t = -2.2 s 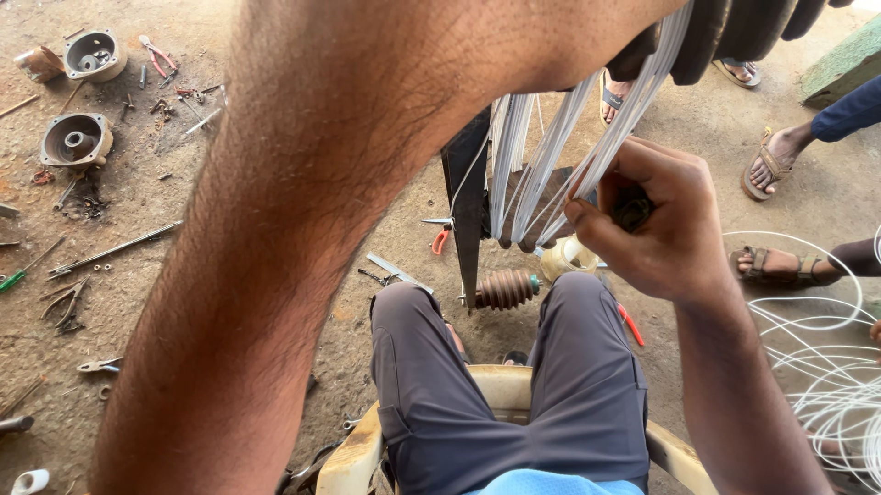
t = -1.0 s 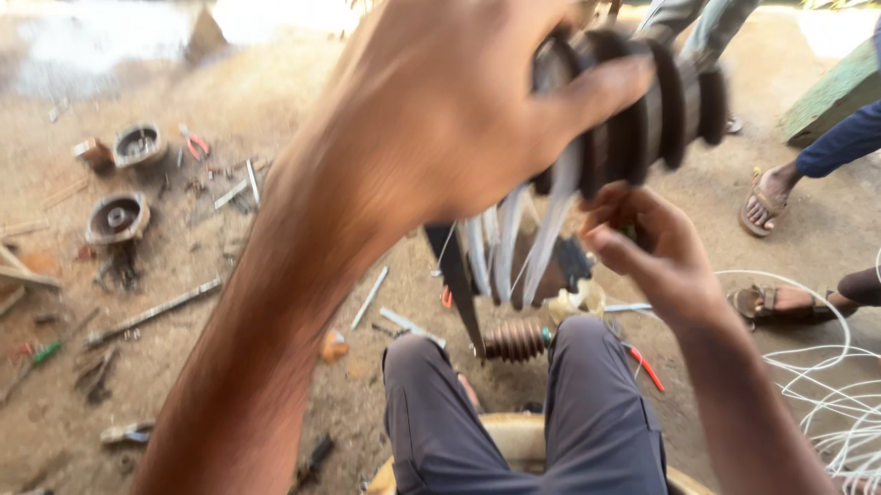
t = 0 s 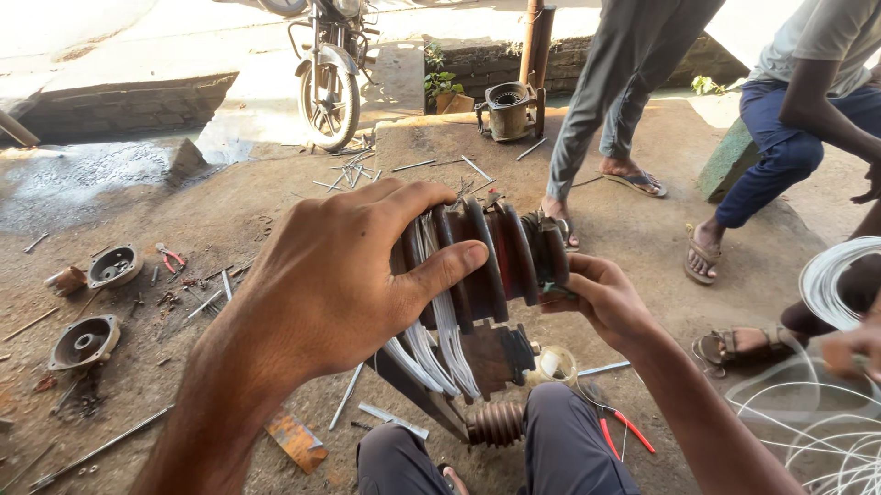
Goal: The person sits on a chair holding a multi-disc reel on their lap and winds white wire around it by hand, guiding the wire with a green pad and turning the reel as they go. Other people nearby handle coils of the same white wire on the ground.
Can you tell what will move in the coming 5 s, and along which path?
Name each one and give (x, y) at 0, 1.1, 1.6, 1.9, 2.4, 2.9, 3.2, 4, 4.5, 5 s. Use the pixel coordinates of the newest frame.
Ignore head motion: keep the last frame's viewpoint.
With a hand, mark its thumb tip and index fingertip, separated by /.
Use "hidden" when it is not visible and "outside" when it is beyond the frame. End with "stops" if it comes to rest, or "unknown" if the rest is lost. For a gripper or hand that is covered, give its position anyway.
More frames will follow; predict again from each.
multi-disc winding reel on a metal bar: (475, 282) (458, 298) (453, 300) (460, 311) (461, 289) (469, 254) (507, 292) (493, 255) (463, 204) (513, 283)
green pad: (555, 292) hidden hidden hidden hidden (509, 423) (590, 457) (524, 424) (503, 414) (505, 143)
white wire: (438, 337) (436, 350) (438, 352) (444, 356) (443, 347) (458, 313) (466, 368) (500, 332) (458, 288) (483, 351)
left hand: (480, 262)/(446, 206) (474, 268)/(445, 218) (466, 266)/(440, 217) (475, 277)/(443, 212) (470, 268)/(442, 207) (490, 228)/(450, 182) (501, 212)/(436, 178) (388, 200)/(386, 141) (362, 162)/(374, 144) (404, 235)/(414, 201)
right hand: (560, 274)/(542, 263) (505, 313)/(491, 302) (495, 325)/(487, 318) (502, 284)/(494, 254) (475, 297)/(473, 280) (509, 428)/(511, 426) (603, 437)/(625, 446) (495, 252)/(486, 236) (491, 404)/(487, 392) (537, 145)/(473, 139)

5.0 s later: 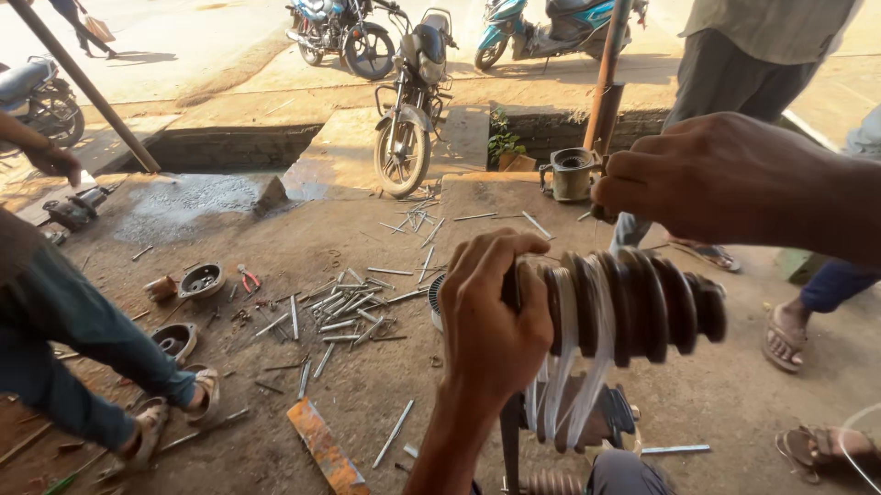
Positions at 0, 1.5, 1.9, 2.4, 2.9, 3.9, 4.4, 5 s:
multi-disc winding reel on a metal bar: (613, 316) (605, 343) (577, 317) (560, 262) (595, 318) (540, 272) (572, 256) (583, 301)
green pad: (603, 209) (597, 237) (583, 356) (569, 469) (591, 215) (613, 350) (626, 426) (643, 434)
white wire: (571, 378) (570, 397) (538, 398) (532, 331) (554, 369) (500, 338) (536, 328) (563, 386)
left hand: (525, 271)/(537, 246) (502, 284)/(519, 251) (475, 267)/(494, 243) (476, 226)/(486, 203) (501, 268)/(517, 242) (457, 230)/(473, 210) (491, 216)/(500, 201) (493, 265)/(508, 238)
right hand: (629, 213)/(576, 204) (603, 229)/(581, 230) (584, 329)/(580, 313) (570, 458)/(570, 466) (619, 218)/(601, 208) (539, 396)/(532, 393) (639, 407)/(637, 419) (576, 315)/(566, 298)

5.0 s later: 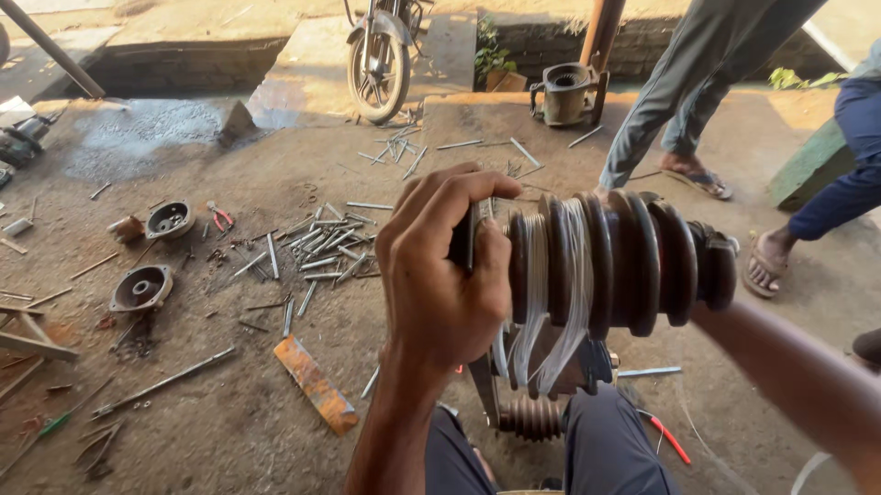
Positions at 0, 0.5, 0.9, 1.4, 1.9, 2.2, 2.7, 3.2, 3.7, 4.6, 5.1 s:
multi-disc winding reel on a metal bar: (595, 275) (559, 219) (579, 215) (623, 301) (552, 254) (558, 210) (595, 276) (571, 291) (547, 236) (589, 325) (549, 228)
green pad: (649, 416) (664, 421) (675, 425) (605, 179) (561, 336) (540, 412) (583, 172) (553, 335) (539, 412) (547, 414) (552, 415)
white wire: (553, 337) (499, 280) (535, 298) (562, 348) (491, 315) (512, 278) (544, 347) (524, 340) (499, 292) (525, 356) (504, 288)
left hand: (480, 227)/(500, 191) (454, 174)/(476, 147) (487, 167)/(503, 145) (506, 241)/(534, 206) (440, 203)/(464, 173) (457, 161)/(476, 133) (486, 225)/(507, 192) (451, 237)/(471, 209) (437, 199)/(456, 165) (470, 264)/(490, 231) (442, 182)/(461, 156)
right hand: (571, 262)/(560, 243) (528, 359)/(531, 360) (671, 403)/(641, 382) (622, 181)/(600, 176) (544, 360)/(541, 357) (543, 404)/(547, 407) (592, 174)/(592, 178) (550, 298)/(545, 294) (540, 406)/(537, 397) (570, 293)/(569, 291) (555, 405)/(557, 407)

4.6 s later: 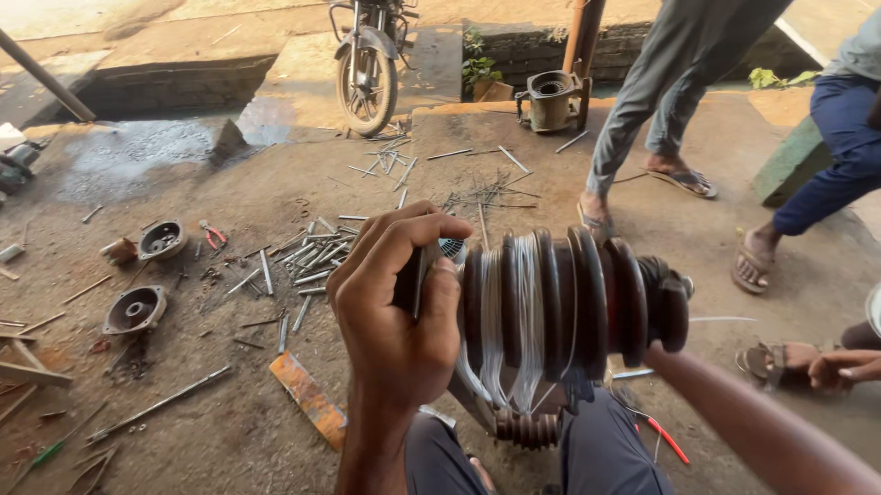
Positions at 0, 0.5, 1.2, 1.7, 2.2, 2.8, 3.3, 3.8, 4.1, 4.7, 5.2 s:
multi-disc winding reel on a metal bar: (553, 313) (518, 224) (554, 270) (514, 231) (541, 243) (540, 263) (533, 221) (557, 291) (529, 284) (529, 243) (549, 322)
green pad: (538, 414) (543, 415) (569, 166) (536, 384) (655, 269) (602, 345) (577, 382) (595, 168) (597, 240) (602, 407) (567, 216)
white wire: (515, 357) (490, 290) (528, 326) (489, 295) (507, 321) (510, 319) (505, 292) (524, 345) (504, 338) (503, 318) (522, 360)
left hand: (437, 261)/(454, 227) (412, 184)/(429, 158) (447, 216)/(466, 191) (414, 191)/(432, 171) (448, 195)/(462, 181) (437, 212)/(453, 194) (440, 177)/(453, 167) (451, 240)/(466, 215) (422, 238)/(438, 211) (429, 201)/(446, 182) (450, 265)/(461, 249)
right hand: (557, 293)/(556, 291) (544, 404)/(547, 406) (568, 159)/(566, 157) (535, 381)/(539, 380) (648, 267)/(651, 282) (534, 300)/(528, 307) (580, 384)/(575, 373) (593, 176)/(592, 179) (538, 328)/(530, 316) (610, 397)/(606, 376) (560, 226)/(565, 219)

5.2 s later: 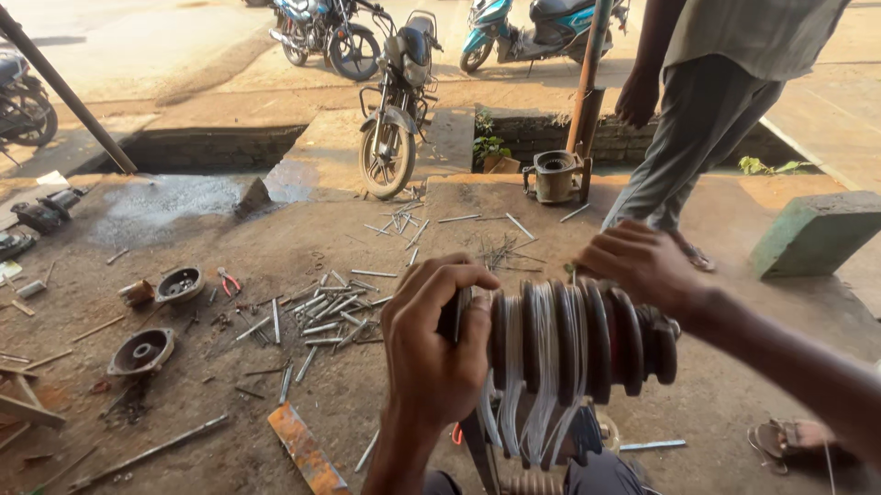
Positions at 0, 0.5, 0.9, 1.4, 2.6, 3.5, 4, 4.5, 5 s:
multi-disc winding reel on a metal bar: (564, 346) (523, 295) (543, 279) (570, 341) (569, 300) (521, 290) (545, 281) (557, 304) (538, 282)
green pad: (575, 269) (596, 347) (621, 441) (568, 267) (683, 359) (657, 413) (643, 443) hidden hidden
white wire: (534, 406) (494, 363) (516, 350) (542, 409) (540, 363) (497, 371) (520, 355) (535, 386) (523, 361)
left hand: (479, 294)/(489, 281) (434, 251)/(451, 238) (455, 240)/(469, 228) (474, 289)/(486, 270) (482, 254)/(497, 236) (431, 257)/(447, 237) (457, 247)/(469, 227) (466, 271)/(477, 247) (450, 247)/(463, 234)
right hand: (569, 278)/(573, 272) (550, 436)/(545, 432) (620, 432)/(631, 443) (573, 262)/(567, 261) (678, 342)/(680, 347) (540, 406)/(541, 409) (619, 415)/(619, 409) (561, 261)/(561, 267) (554, 420)/(553, 425)

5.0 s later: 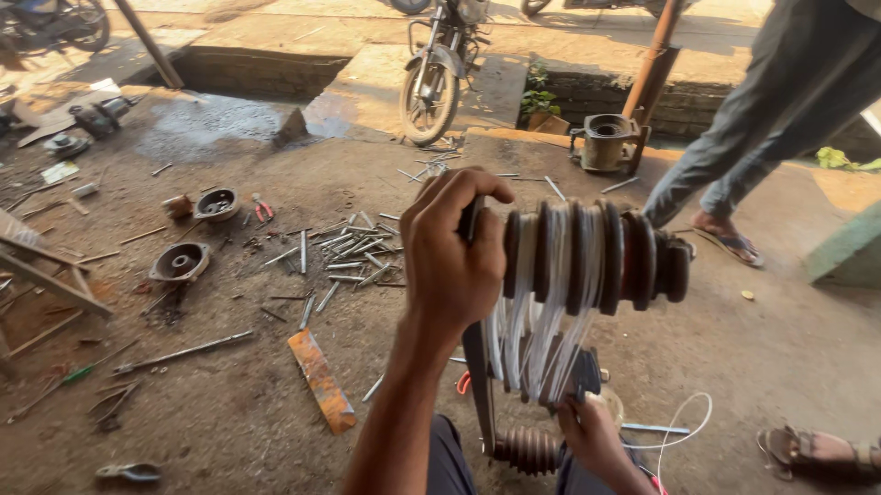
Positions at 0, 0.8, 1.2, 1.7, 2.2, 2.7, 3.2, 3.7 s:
multi-disc winding reel on a metal bar: (575, 264) (602, 292) (584, 273) (589, 277) (601, 316) (567, 288) (570, 266) (611, 299)
green pad: hidden (633, 194) (620, 314) (602, 472) (621, 235) (593, 353) (569, 460) (643, 224)
white wire: (540, 333) (561, 360) (540, 357) (552, 345) (559, 379) (515, 365) (529, 328) (563, 360)
left hand: (484, 210)/(501, 198) (508, 239)/(521, 226) (490, 221)/(508, 204) (497, 222)/(513, 210) (508, 260)/(523, 245) (471, 229)/(491, 214) (484, 214)/(503, 199) (516, 243)/(532, 226)
right hand: (560, 396)/(558, 400) (642, 194)/(638, 199) (560, 380)/(560, 389) (591, 462)/(604, 463) (619, 229)/(617, 237) (554, 414)/(553, 417) (575, 468)/(580, 464) (640, 216)/(640, 223)

